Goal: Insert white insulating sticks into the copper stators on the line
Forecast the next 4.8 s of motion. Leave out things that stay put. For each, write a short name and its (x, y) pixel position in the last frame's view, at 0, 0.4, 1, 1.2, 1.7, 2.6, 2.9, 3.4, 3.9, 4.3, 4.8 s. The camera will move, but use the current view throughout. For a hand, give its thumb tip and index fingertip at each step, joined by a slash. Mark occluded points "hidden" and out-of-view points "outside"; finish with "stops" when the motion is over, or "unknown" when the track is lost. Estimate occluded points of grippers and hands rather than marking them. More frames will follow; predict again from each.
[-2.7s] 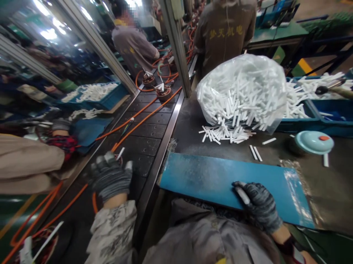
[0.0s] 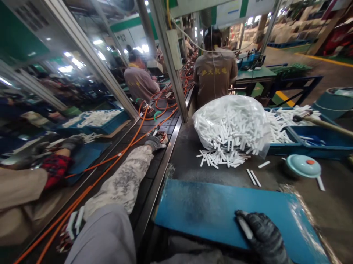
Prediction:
copper stator with orange cable: (159, 139) (169, 170) (188, 192) (188, 200) (209, 225) (210, 224) (212, 224) (210, 223) (210, 228) (207, 232) (216, 243)
left hand: (165, 144)/(162, 136) (175, 174)/(173, 165) (187, 169)/(187, 167) (191, 173)/(181, 166) (206, 193)/(204, 176) (201, 203)/(200, 200) (216, 204)/(207, 202) (209, 198)/(205, 185) (206, 213)/(211, 209) (209, 211)/(215, 210) (211, 210)/(214, 208)
right hand: (246, 219)/(235, 215) (246, 219)/(235, 216) (185, 210)/(179, 190) (187, 205)/(185, 197) (223, 207)/(216, 189) (204, 205)/(207, 201) (219, 202)/(213, 187) (231, 202)/(226, 196) (219, 227)/(206, 212) (216, 221)/(207, 211) (213, 219)/(206, 207)

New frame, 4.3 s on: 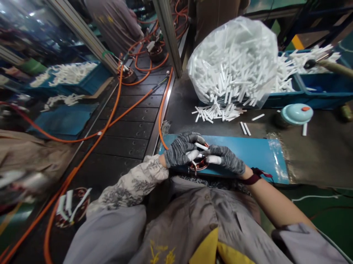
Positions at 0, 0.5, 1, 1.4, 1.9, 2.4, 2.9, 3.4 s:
copper stator with orange cable: (197, 156) (198, 160) (199, 159) (200, 160) (198, 157) (195, 152) (196, 139) (196, 137)
white insulating stick: (243, 128) (243, 128) (243, 128) (243, 128) (243, 128) (243, 128) (244, 126) (231, 129)
left hand: (201, 152)/(206, 152) (202, 150)/(205, 150) (202, 149)/(208, 144) (208, 158)/(206, 147) (192, 175)/(204, 148) (190, 170)/(193, 141) (201, 150)/(196, 129) (185, 142)/(187, 132)
right hand: (206, 159)/(199, 154) (204, 157)/(198, 151) (204, 156)/(198, 151) (209, 156)/(208, 145) (206, 173)/(205, 172) (202, 149)/(200, 147) (243, 126)/(248, 131) (231, 130)/(231, 125)

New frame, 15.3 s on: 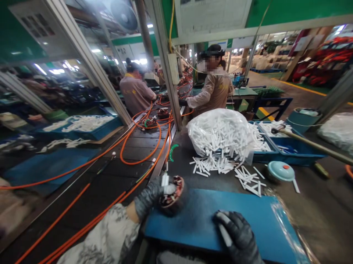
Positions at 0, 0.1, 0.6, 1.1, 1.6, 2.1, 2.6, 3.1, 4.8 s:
copper stator with orange cable: (173, 195) (183, 199) (184, 202) (192, 203) (196, 209) (194, 205) (194, 207) (194, 205) (193, 212)
left hand: (181, 190)/(182, 187) (186, 194)/(188, 193) (180, 174)/(188, 169) (171, 202)/(177, 194) (203, 194)/(199, 195) (193, 194)/(190, 198) (206, 203)/(193, 199) (200, 193)/(202, 179) (206, 197)/(204, 197)
right hand: (222, 223)/(215, 212) (204, 218)/(203, 199) (188, 220)/(183, 202) (202, 201)/(195, 187) (212, 203)/(200, 191) (197, 199)/(197, 203) (202, 199)/(198, 189) (212, 218)/(203, 201) (291, 201)/(262, 192)

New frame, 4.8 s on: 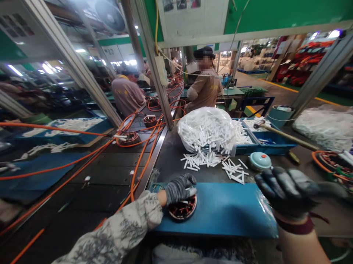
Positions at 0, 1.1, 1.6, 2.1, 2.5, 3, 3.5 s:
copper stator with orange cable: (183, 203) hidden (179, 191) stops
white insulating stick: hidden hidden hidden hidden (242, 178) (214, 190) (191, 197)
right hand: (261, 182)/(241, 178) (200, 198)/(189, 181) (243, 181)/(241, 176) (240, 181)/(240, 176) (245, 180)/(243, 177) (216, 189)/(213, 184) (197, 201)/(193, 198)

